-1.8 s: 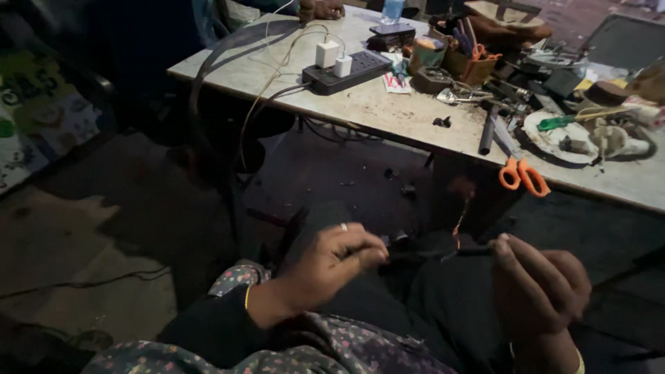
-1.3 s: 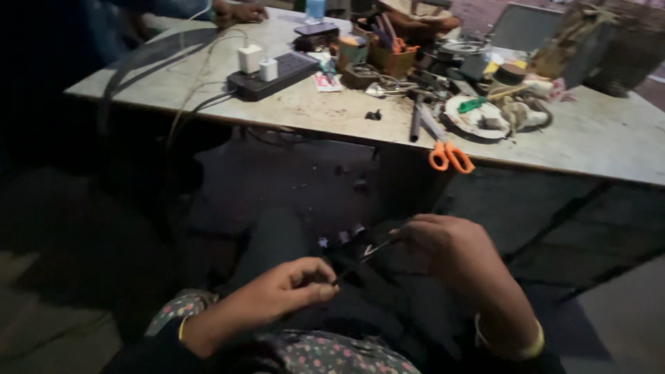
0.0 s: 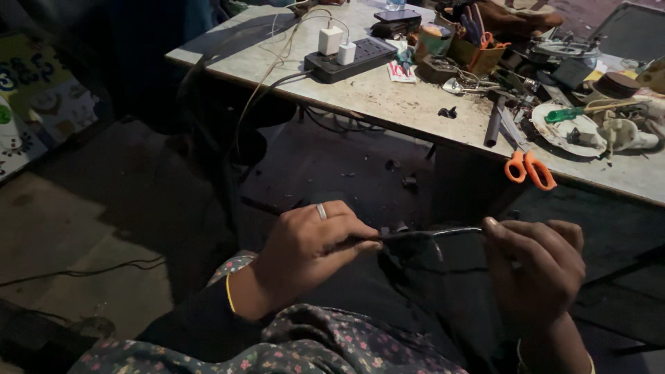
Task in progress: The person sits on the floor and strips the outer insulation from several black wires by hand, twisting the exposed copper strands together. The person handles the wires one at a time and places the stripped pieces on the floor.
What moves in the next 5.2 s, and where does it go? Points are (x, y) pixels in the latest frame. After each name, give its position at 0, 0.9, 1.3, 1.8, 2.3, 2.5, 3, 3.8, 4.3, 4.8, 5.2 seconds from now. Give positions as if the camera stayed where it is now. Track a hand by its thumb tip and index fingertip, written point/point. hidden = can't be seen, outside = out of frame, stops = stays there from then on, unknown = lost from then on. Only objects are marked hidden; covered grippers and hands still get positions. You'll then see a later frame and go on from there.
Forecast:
black wire: (431, 234) (438, 222) (448, 242) (412, 237) (452, 213) (442, 210) (414, 224) (397, 239) (390, 247) (394, 257) (395, 258)
copper wire bundle: hidden (451, 209) (429, 216) (402, 225) (418, 349) (409, 347) (383, 342) (337, 333) stops
left hand: (374, 249)/(373, 233) (385, 249)/(385, 218) (379, 260)/(405, 251) (385, 237)/(404, 222) (415, 321)/(431, 321) (405, 309)/(407, 300) (378, 247)/(372, 229) (375, 239)/(371, 232) (367, 236)/(365, 261) (369, 248)/(360, 276) (375, 250)/(374, 230)
right hand: (485, 226)/(493, 230) (493, 220)/(497, 222) (483, 213)/(485, 214) (431, 247)/(426, 235) (469, 203)/(474, 194) (484, 201)/(488, 191) (466, 231)/(467, 208) (411, 253)/(416, 230) (418, 255)/(408, 235) (417, 255)/(416, 242) (420, 258)/(409, 257)

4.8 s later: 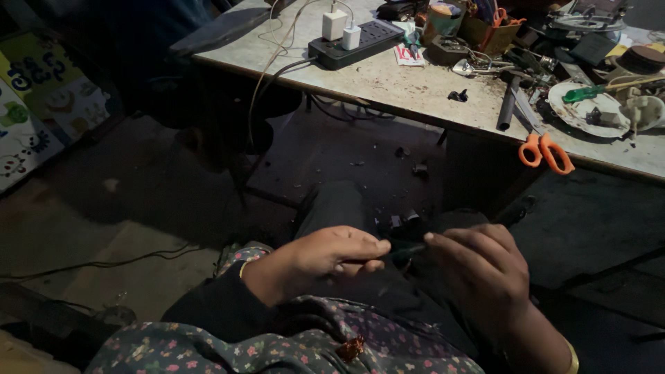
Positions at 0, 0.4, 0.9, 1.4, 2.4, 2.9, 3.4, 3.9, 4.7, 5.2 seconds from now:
black wire: (407, 248) (409, 249) (406, 251) (406, 248) (403, 247) (408, 258) (415, 254) (403, 249) (416, 232) (411, 235)
left hand: (382, 239)/(373, 268) (387, 242)/(387, 221) (384, 243)/(384, 245) (380, 240)/(381, 244) (390, 257)/(386, 244) (395, 273)/(397, 261) (393, 257)/(399, 255) (383, 233)/(390, 251) (384, 253)/(396, 245) (377, 246)/(388, 240)
right hand: (432, 247)/(431, 234) (436, 249)/(423, 247) (427, 266)/(419, 228) (433, 259)/(427, 252) (425, 254)/(420, 256) (424, 237)/(411, 250) (431, 258)/(430, 254) (418, 262)/(420, 250) (431, 244)/(435, 246) (429, 242)/(431, 240)

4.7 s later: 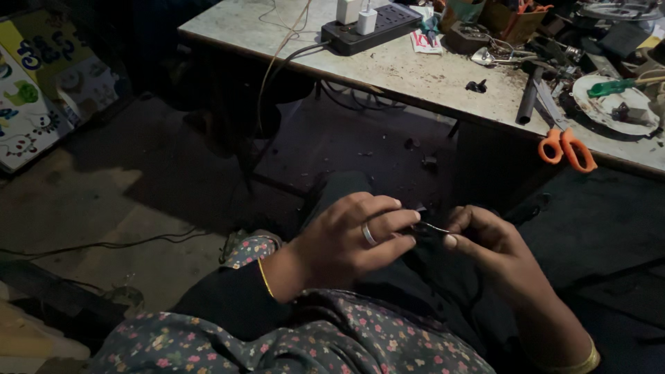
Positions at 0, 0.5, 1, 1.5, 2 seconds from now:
copper wire bundle: (364, 334) (364, 334) (364, 334) (364, 334) (335, 302)
left hand: (399, 249)/(412, 242) (392, 241)/(404, 236) (447, 337)/(485, 324) (401, 244)/(395, 227) (393, 219)/(394, 245)
right hand: (447, 240)/(451, 243) (445, 238)/(446, 237) (465, 224)/(466, 213) (467, 225)/(469, 217) (468, 218)/(473, 211)

